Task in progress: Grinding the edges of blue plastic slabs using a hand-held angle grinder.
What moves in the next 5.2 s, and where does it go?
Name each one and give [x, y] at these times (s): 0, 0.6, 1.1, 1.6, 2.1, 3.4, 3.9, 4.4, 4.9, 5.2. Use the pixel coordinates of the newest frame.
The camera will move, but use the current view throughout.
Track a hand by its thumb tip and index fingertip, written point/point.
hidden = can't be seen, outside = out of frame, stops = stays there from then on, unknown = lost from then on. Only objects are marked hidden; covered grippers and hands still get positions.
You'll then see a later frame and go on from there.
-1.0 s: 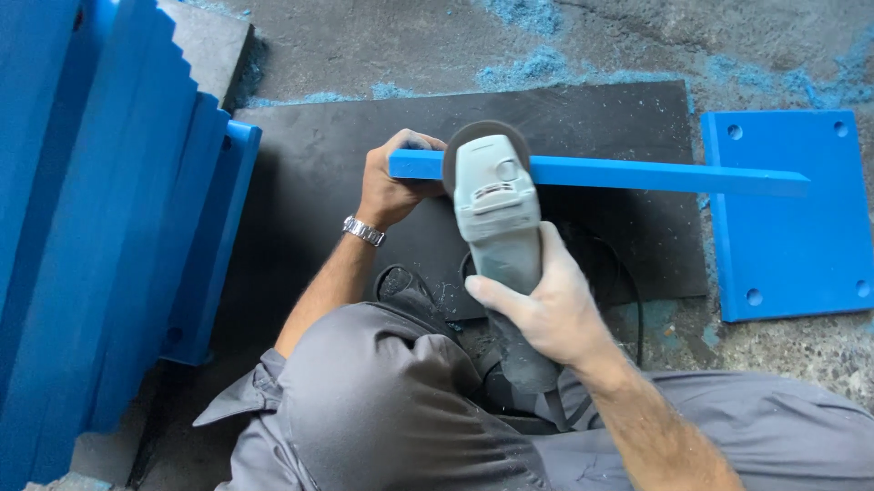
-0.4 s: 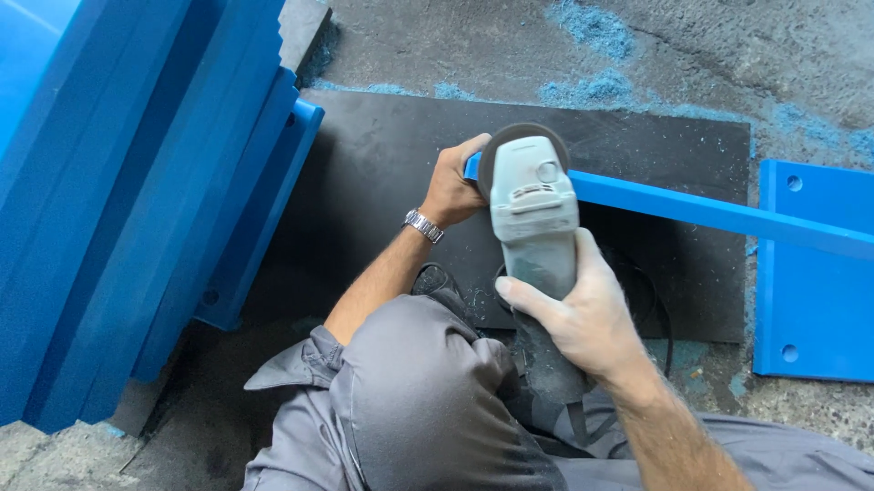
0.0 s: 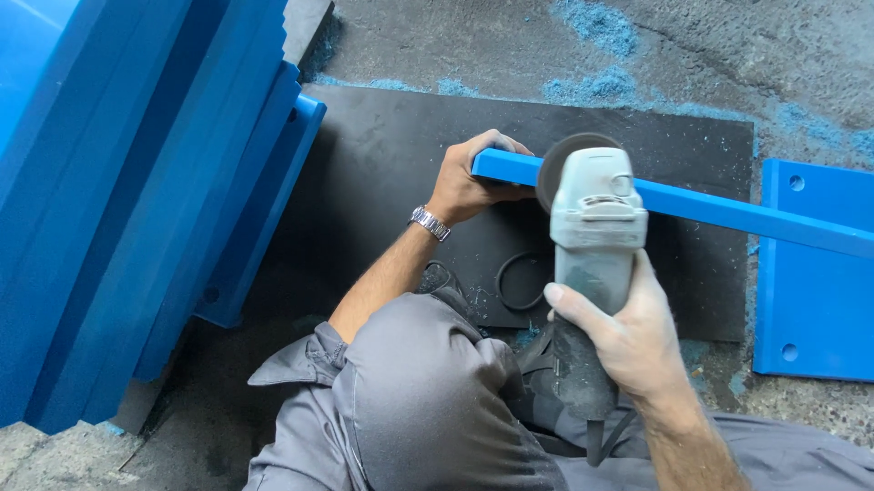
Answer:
angle grinder: [594, 270] [556, 286] [686, 333] [690, 350] [719, 342] outside outside outside outside outside
blue plastic slab: [683, 205] [693, 212] [704, 212] [705, 219] [672, 220] [728, 194] [671, 153] [786, 115] [798, 136] [758, 139]
left hand: [528, 191]/[517, 159] [534, 194]/[526, 162] [540, 204]/[528, 171] [539, 207]/[529, 174] [533, 201]/[522, 173] [615, 159]/[626, 119] [837, 192]/outside outside [688, 103]/[720, 40] [620, 142]/[639, 89]
right hand: [555, 289]/[585, 250] [541, 302]/[548, 269] [685, 326]/[672, 300] [681, 342]/[655, 314] [729, 347]/[699, 318] outside outside outside outside outside

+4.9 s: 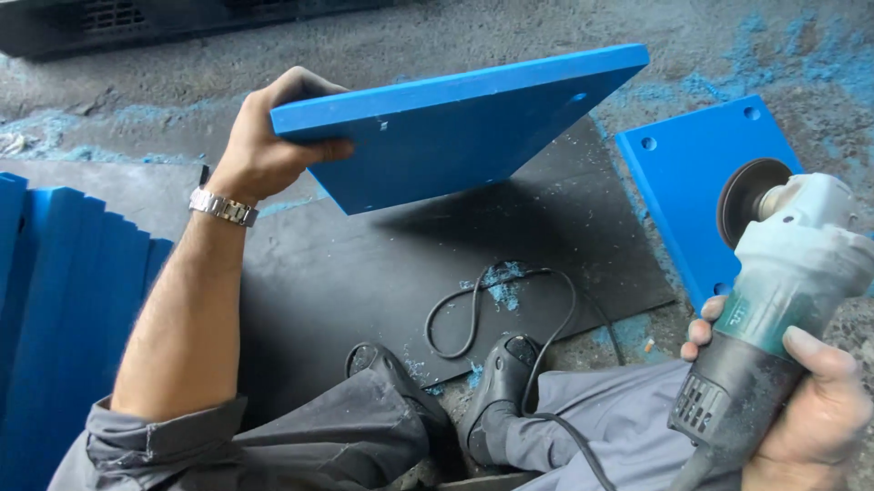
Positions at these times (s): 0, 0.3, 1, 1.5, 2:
angle grinder: [772, 311] [726, 306] [661, 268] [537, 280] [567, 276]
blue plastic slab: [457, 134] [439, 146] [453, 188] stops
left hand: [351, 150]/[337, 99] [328, 199]/[319, 154] [351, 235]/[336, 196] [346, 228]/[334, 187] [351, 228]/[339, 189]
right hand: [778, 324]/[730, 283] [727, 326]/[693, 290] [627, 287]/[648, 244] [513, 307]/[539, 253] [538, 294]/[560, 249]

